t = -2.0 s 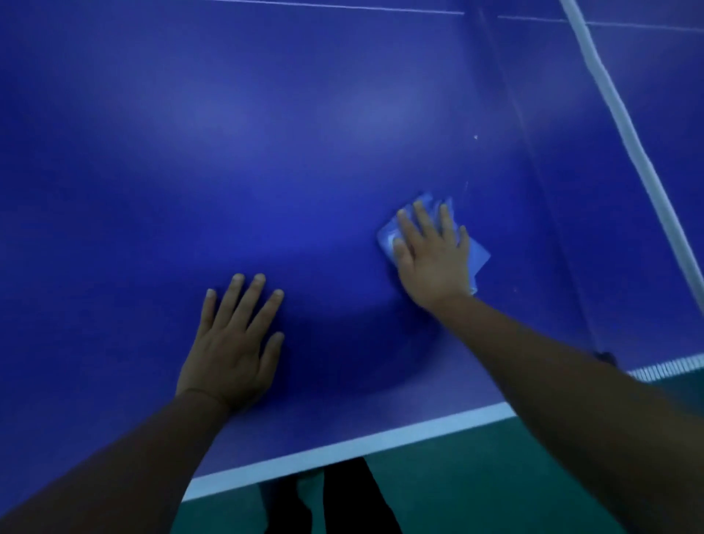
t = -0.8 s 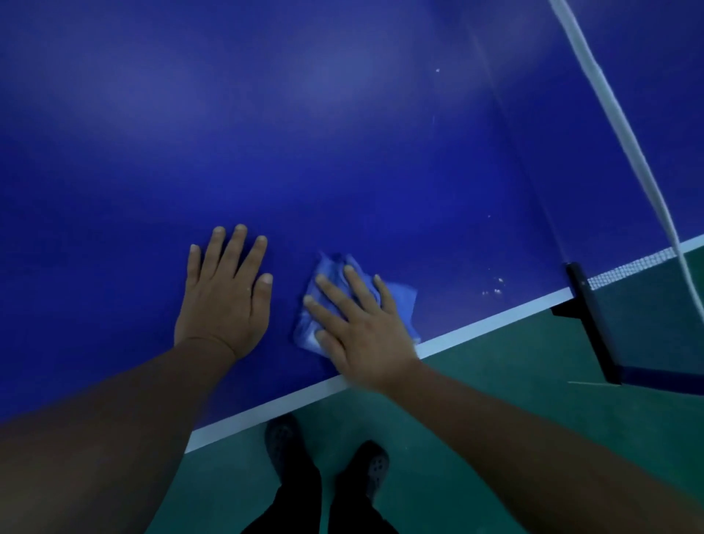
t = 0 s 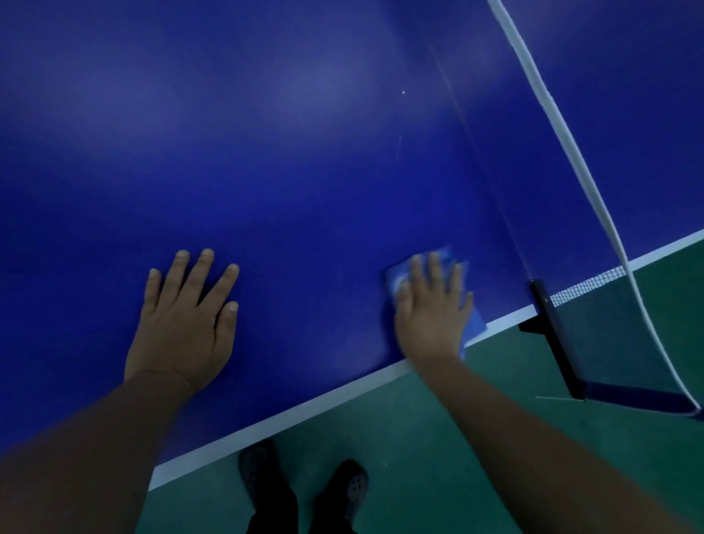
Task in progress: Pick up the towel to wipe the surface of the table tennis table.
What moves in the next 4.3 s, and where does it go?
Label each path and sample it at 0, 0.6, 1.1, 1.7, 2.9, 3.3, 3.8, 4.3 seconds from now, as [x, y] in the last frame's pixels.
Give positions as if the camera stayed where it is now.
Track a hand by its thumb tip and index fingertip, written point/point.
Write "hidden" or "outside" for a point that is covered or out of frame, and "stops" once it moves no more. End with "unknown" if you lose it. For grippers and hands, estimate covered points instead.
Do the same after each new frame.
blue towel: [435, 301] [401, 257] [380, 125] [362, 61] [380, 45] [392, 36] [399, 3] [408, 56]
left hand: [229, 302]/[226, 267] [232, 302]/[227, 272] [285, 154]/[261, 135] [294, 108]/[270, 95] [293, 111]/[267, 97] [293, 109]/[267, 95] [294, 110]/[267, 93] [302, 95]/[271, 78]
right hand: [409, 281]/[419, 255] [375, 266]/[363, 244] [356, 132]/[339, 119] [342, 68]/[325, 56] [353, 30]/[362, 11] [367, 13]/outside outside [382, 30]/[399, 22]

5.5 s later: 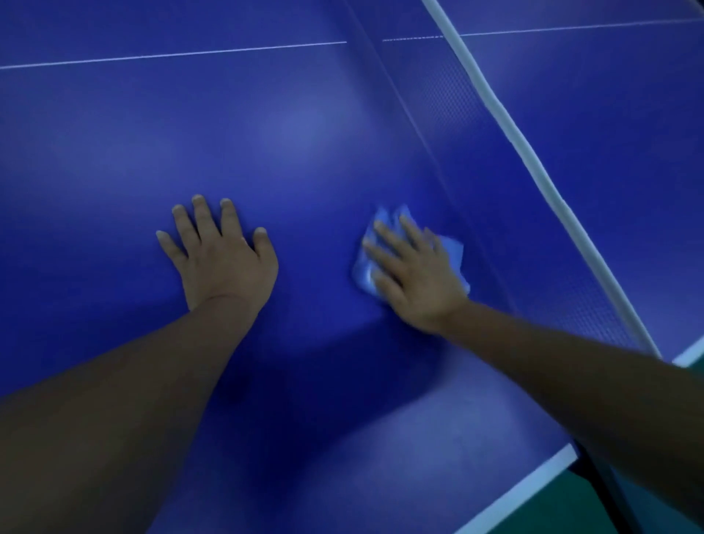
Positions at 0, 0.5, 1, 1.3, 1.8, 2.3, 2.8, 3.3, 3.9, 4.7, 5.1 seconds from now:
blue towel: [408, 258] [429, 349] [417, 330] [430, 227] [414, 273] [486, 373] [549, 474] [556, 465] [497, 320] [432, 483] [448, 458]
left hand: [256, 230]/[220, 202] [270, 325]/[250, 283] [322, 362]/[303, 324] [323, 364]/[304, 327] [324, 361]/[304, 325] [334, 388]/[315, 338] [422, 519]/[414, 466] [420, 516]/[412, 461] [420, 507]/[413, 456] outside outside
right hand: [376, 269]/[368, 239] [392, 338]/[398, 309] [371, 322]/[387, 288] [398, 208]/[412, 189] [378, 257]/[393, 232] [455, 347]/[469, 319] [545, 489]/[530, 454] [537, 476]/[556, 447] [475, 299]/[480, 282] [397, 508]/[380, 482] [417, 458]/[411, 431]

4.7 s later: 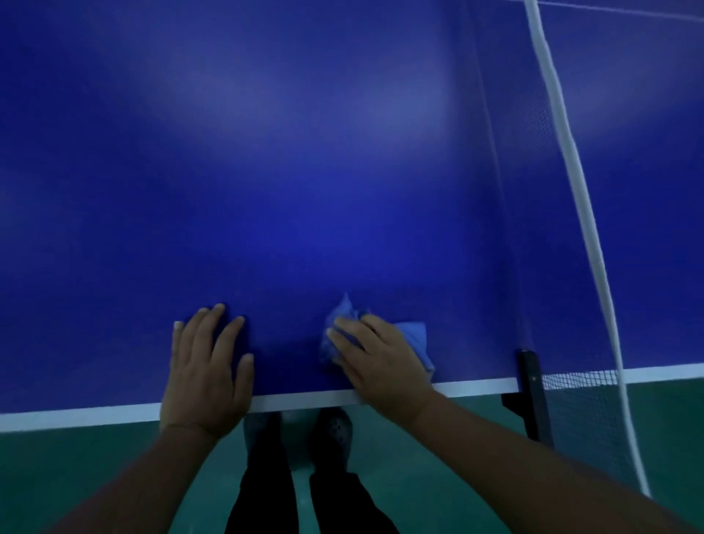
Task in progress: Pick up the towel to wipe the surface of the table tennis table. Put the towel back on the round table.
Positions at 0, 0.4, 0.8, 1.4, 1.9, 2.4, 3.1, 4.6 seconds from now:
blue towel: [377, 344] [397, 329] [455, 300] [186, 344] [148, 357] [419, 359] [500, 357] outside
left hand: [246, 352]/[233, 324] [246, 354]/[235, 322] [247, 353]/[239, 322] [32, 411]/[22, 386] [7, 440]/outside [269, 390]/[276, 356] [357, 391]/[351, 352] outside
right hand: [343, 346]/[338, 328] [372, 317]/[376, 301] [434, 270]/[448, 259] [144, 372]/[146, 362] [117, 394]/[98, 375] [394, 338]/[403, 326] [472, 337]/[499, 329] outside

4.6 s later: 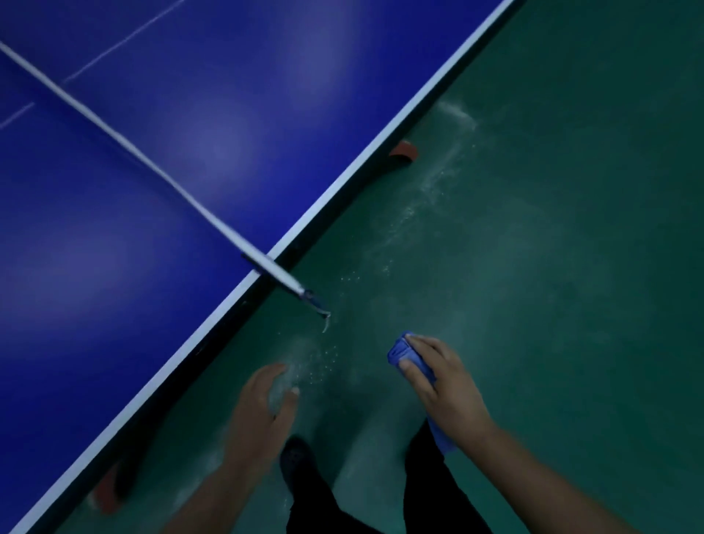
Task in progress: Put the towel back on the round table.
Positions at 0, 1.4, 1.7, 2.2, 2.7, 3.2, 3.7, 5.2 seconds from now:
blue towel: [418, 380] outside outside outside outside outside outside outside
left hand: [295, 388]/[292, 366] outside outside outside outside outside outside outside
right hand: [399, 359]/[403, 340] outside outside outside outside outside outside outside

